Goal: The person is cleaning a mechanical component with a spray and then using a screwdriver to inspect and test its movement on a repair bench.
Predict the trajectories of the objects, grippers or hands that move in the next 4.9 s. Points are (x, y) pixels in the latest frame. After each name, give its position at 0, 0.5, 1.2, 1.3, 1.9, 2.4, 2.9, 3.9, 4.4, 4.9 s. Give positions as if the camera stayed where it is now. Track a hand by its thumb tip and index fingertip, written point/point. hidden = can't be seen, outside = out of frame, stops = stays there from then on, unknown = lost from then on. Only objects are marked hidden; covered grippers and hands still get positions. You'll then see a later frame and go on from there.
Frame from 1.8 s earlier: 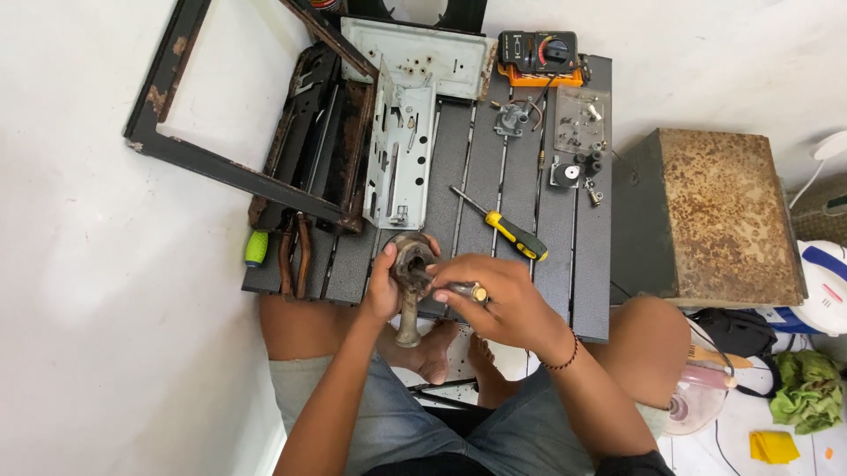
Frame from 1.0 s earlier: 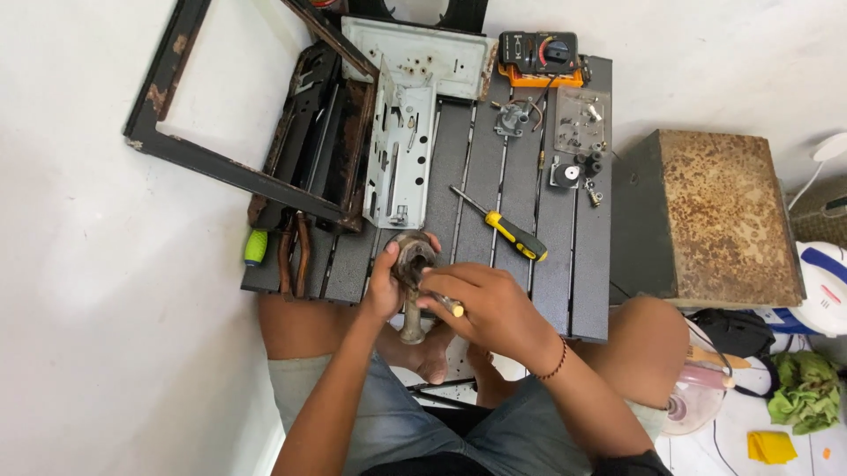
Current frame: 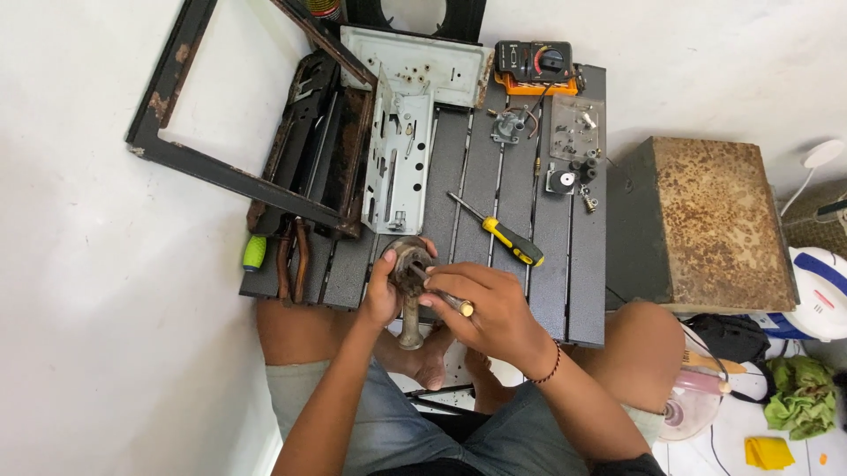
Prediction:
left hand: (390, 253)/(435, 252) (383, 246)/(430, 248) (381, 242)/(428, 245) (384, 246)/(429, 248) (387, 250)/(429, 250) (383, 245)/(427, 246) (384, 245)/(428, 246) (372, 240)/(425, 245) (377, 243)/(427, 245) (380, 246)/(428, 247)

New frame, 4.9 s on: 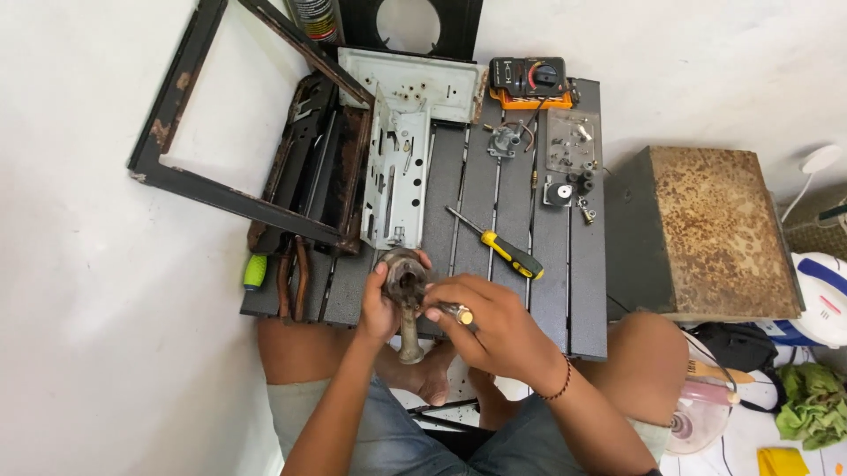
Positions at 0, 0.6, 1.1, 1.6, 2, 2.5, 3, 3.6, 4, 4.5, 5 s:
metal stove burner with tube: (406, 299) (406, 298) (412, 300) (404, 295) (412, 300) (407, 290) (418, 294) (407, 284) (403, 282) (418, 283) (433, 282)
clear-handled tester screwdriver: (446, 308) (454, 304) (470, 285) (535, 256) (458, 286) (494, 274) (499, 273) (505, 320) (492, 319) (519, 290) (503, 266)
left hand: (378, 261)/(426, 261) (377, 260)/(424, 261) (385, 262)/(428, 263) (371, 258)/(422, 259) (388, 265)/(427, 261) (377, 264)/(410, 248) (390, 275)/(404, 249) (354, 268)/(402, 256) (351, 269)/(400, 257) (363, 287)/(408, 269) (415, 305)/(436, 260)
right hand: (434, 309)/(427, 299) (440, 305)/(430, 300) (465, 289)/(456, 283) (539, 247)/(535, 247) (447, 288)/(443, 282) (476, 278)/(473, 270) (485, 272)/(481, 269) (484, 320)/(490, 312) (468, 321)/(474, 314) (499, 294)/(504, 283) (495, 271)/(503, 241)

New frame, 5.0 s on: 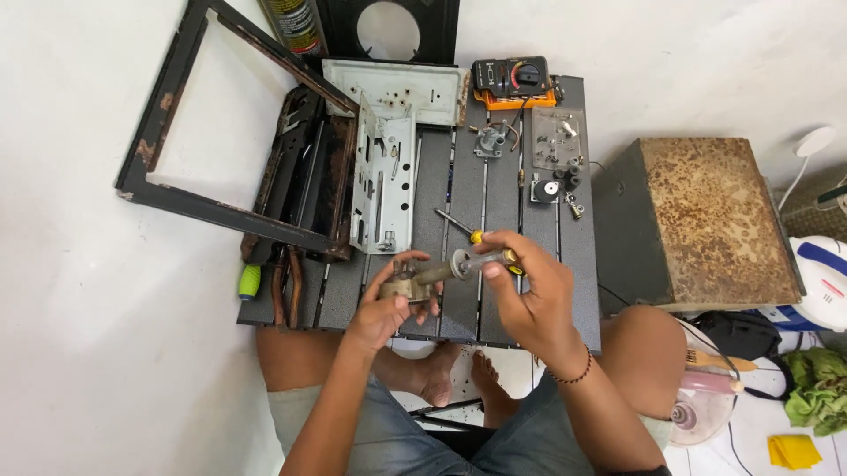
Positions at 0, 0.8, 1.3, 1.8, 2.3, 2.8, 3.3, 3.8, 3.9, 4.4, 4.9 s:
clear-handled tester screwdriver: (486, 259) (475, 270) (487, 278) (473, 279) (470, 267) (476, 263) (494, 275) (470, 279) (485, 281) (513, 260) (481, 257)
right hand: (478, 264)/(485, 234) (467, 274)/(463, 260) (467, 284)/(467, 269) (464, 282)/(459, 272) (464, 268)/(463, 258) (467, 267)/(466, 256) (480, 282)/(474, 267) (471, 286)/(462, 272) (487, 289)/(481, 275) (520, 260)/(512, 251) (478, 265)/(470, 253)

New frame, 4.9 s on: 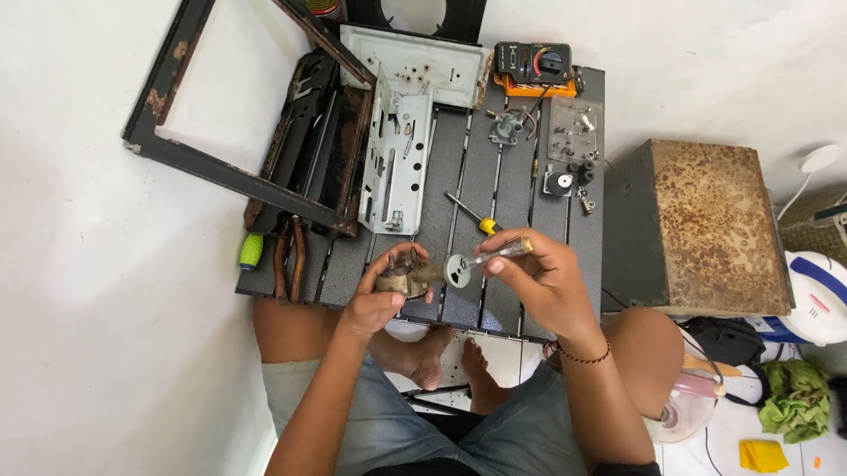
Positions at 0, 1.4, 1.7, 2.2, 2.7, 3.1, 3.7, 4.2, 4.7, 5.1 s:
clear-handled tester screwdriver: (498, 253) (505, 260) (507, 254) (514, 255) (517, 240) (502, 246) (503, 241) (552, 254) (528, 250) (527, 242)
right hand: (494, 261)/(487, 247) (500, 268)/(490, 255) (496, 267)/(487, 253) (493, 263)/(485, 251) (501, 246)/(502, 239) (488, 247)/(483, 244) (510, 233)/(502, 235) (570, 245)/(553, 247) (526, 249)/(518, 243) (532, 249)/(545, 214)

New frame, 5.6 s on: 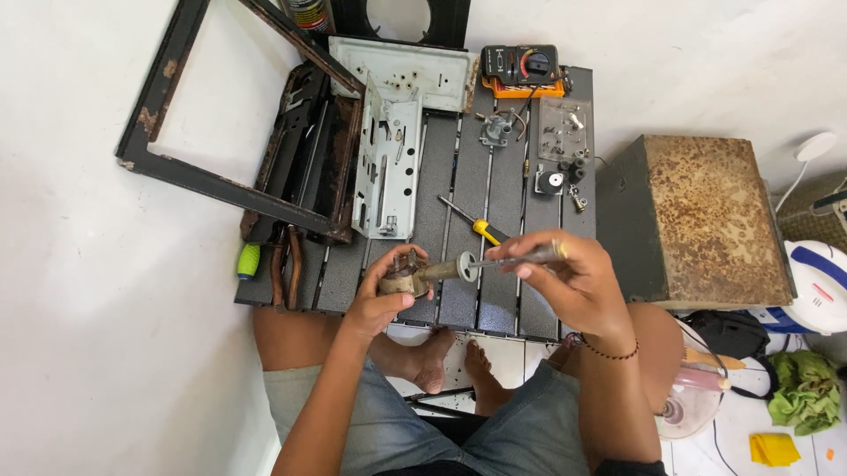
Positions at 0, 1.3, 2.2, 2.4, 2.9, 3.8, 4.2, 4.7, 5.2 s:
metal stove burner with tube: (425, 275) (426, 272) (439, 288) (416, 267) (416, 266) (434, 285) (425, 292) (416, 281) (415, 268)
clear-handled tester screwdriver: (524, 255) (524, 293) (534, 259) (513, 287) (514, 284) (532, 254) (522, 253) (521, 267) (516, 281)
left hand: (411, 301)/(423, 253) (416, 298)/(428, 253) (422, 311)/(438, 268) (402, 292)/(420, 249) (404, 291)/(422, 249) (418, 306)/(433, 267) (402, 311)/(426, 269) (400, 304)/(422, 264) (398, 294)/(417, 254)
right hand: (517, 269)/(511, 254) (526, 319)/(517, 298) (532, 274)/(518, 264) (509, 303)/(497, 286) (513, 306)/(500, 284) (513, 268)/(510, 256) (524, 266)/(511, 251) (518, 281)/(512, 266) (515, 305)/(508, 287)

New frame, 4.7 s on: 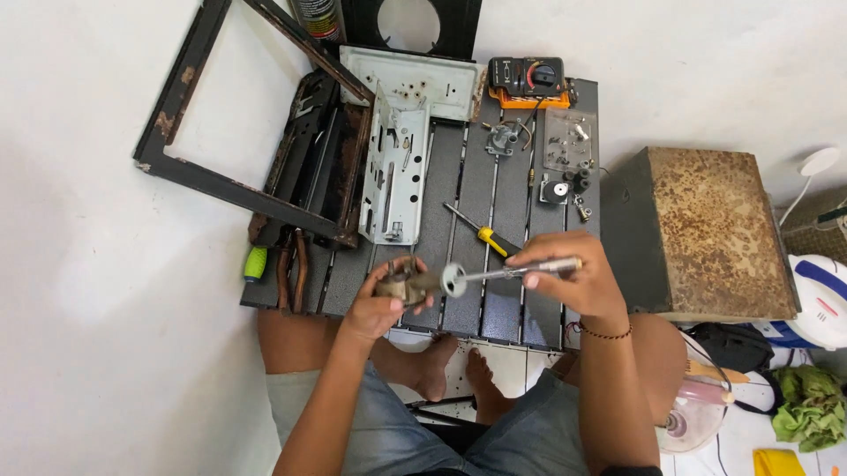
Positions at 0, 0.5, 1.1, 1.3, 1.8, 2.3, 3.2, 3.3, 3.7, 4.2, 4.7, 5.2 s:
metal stove burner with tube: (420, 284) (419, 271) (417, 268) (430, 287) (420, 271) (425, 277) (423, 268) stops
clear-handled tester screwdriver: (524, 270) (519, 284) (518, 273) (531, 253) (555, 251) (518, 245) (517, 236) (503, 240) (536, 229) (545, 243) (514, 253) (502, 250)
right hand: (520, 284)/(515, 269) (518, 306)/(511, 289) (516, 295)/(509, 278) (521, 258)/(514, 243) (541, 255)/(547, 237) (497, 254)/(503, 244) (501, 241)/(538, 201) (488, 247)/(517, 202) (531, 231)/(577, 181) (536, 250)/(605, 190) (502, 262)/(535, 228) (482, 257)/(489, 241)

